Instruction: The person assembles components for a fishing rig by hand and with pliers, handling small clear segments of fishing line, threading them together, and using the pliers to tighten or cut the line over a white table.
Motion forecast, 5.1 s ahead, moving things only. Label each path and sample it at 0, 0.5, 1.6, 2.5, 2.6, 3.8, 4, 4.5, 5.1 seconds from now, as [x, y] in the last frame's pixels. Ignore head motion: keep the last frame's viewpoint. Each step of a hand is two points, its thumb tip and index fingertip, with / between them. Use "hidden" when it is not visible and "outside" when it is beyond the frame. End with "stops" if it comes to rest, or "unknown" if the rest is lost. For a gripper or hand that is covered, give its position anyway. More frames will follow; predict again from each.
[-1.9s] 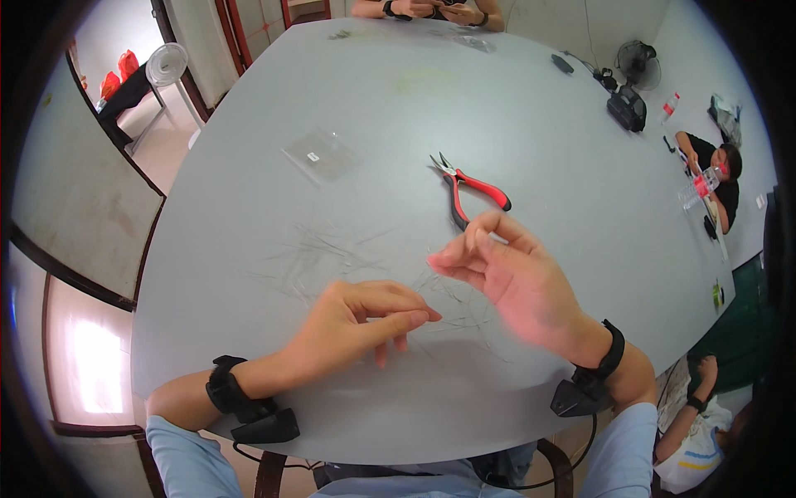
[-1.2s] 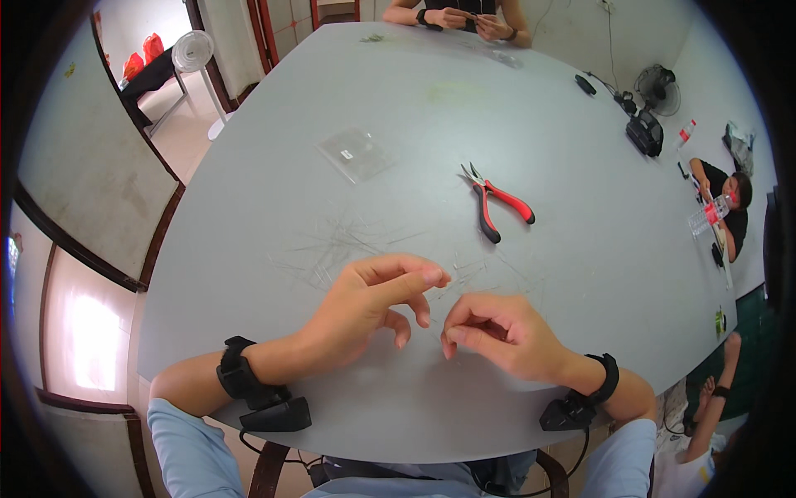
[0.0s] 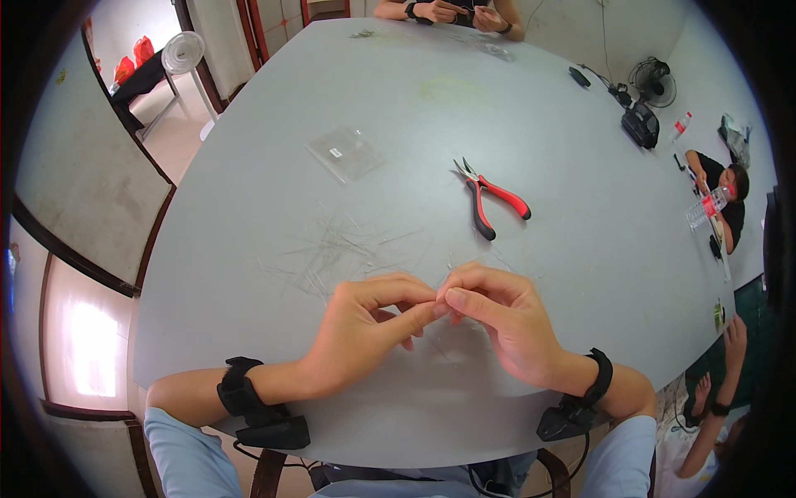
left hand: [436, 308]/[446, 304] [429, 293]/[441, 286] [417, 273]/[422, 275] [372, 314]/[366, 308] [373, 311]/[366, 306] [377, 313]/[372, 306] [378, 311]/[377, 307] [361, 309]/[361, 303] [360, 328]/[356, 325]
right hand: [457, 293]/[440, 299] [450, 308]/[438, 313] [466, 291]/[455, 296] [464, 284]/[456, 290] [463, 284]/[455, 289] [462, 286]/[458, 292] stops

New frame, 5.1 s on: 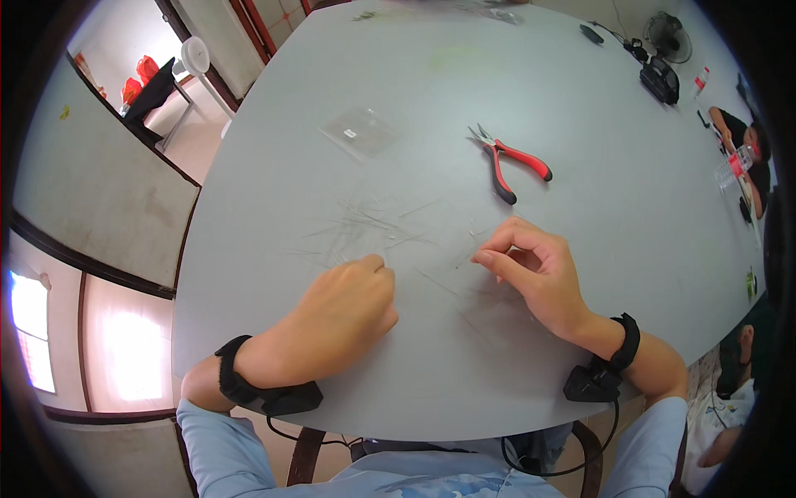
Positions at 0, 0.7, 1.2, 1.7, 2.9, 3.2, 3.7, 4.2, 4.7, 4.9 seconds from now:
clear fishing line with small connector: [465, 261] [465, 262] [464, 263] [463, 263] [458, 305] [461, 307] [466, 311] [461, 300] [458, 309] [458, 309]
short clear line segment: hidden hidden hidden [408, 278] [454, 270] [457, 274] [459, 278] [462, 307] [460, 316] [461, 316]
left hand: [381, 303]/[377, 301] [384, 293]/[381, 290] [391, 282]/[385, 277] [401, 285]/[393, 282] [433, 274]/[443, 265] [437, 277]/[446, 270] [443, 278]/[450, 272] [453, 306]/[454, 309] [453, 321]/[453, 324] [453, 319]/[455, 323]
right hand: [484, 257]/[481, 263] [484, 257]/[481, 263] [482, 259]/[480, 266] [483, 260]/[478, 266] [470, 299]/[467, 305] [472, 302]/[473, 308] [475, 307]/[478, 313] [474, 296]/[462, 292] [471, 306]/[460, 304] [472, 306]/[459, 303]

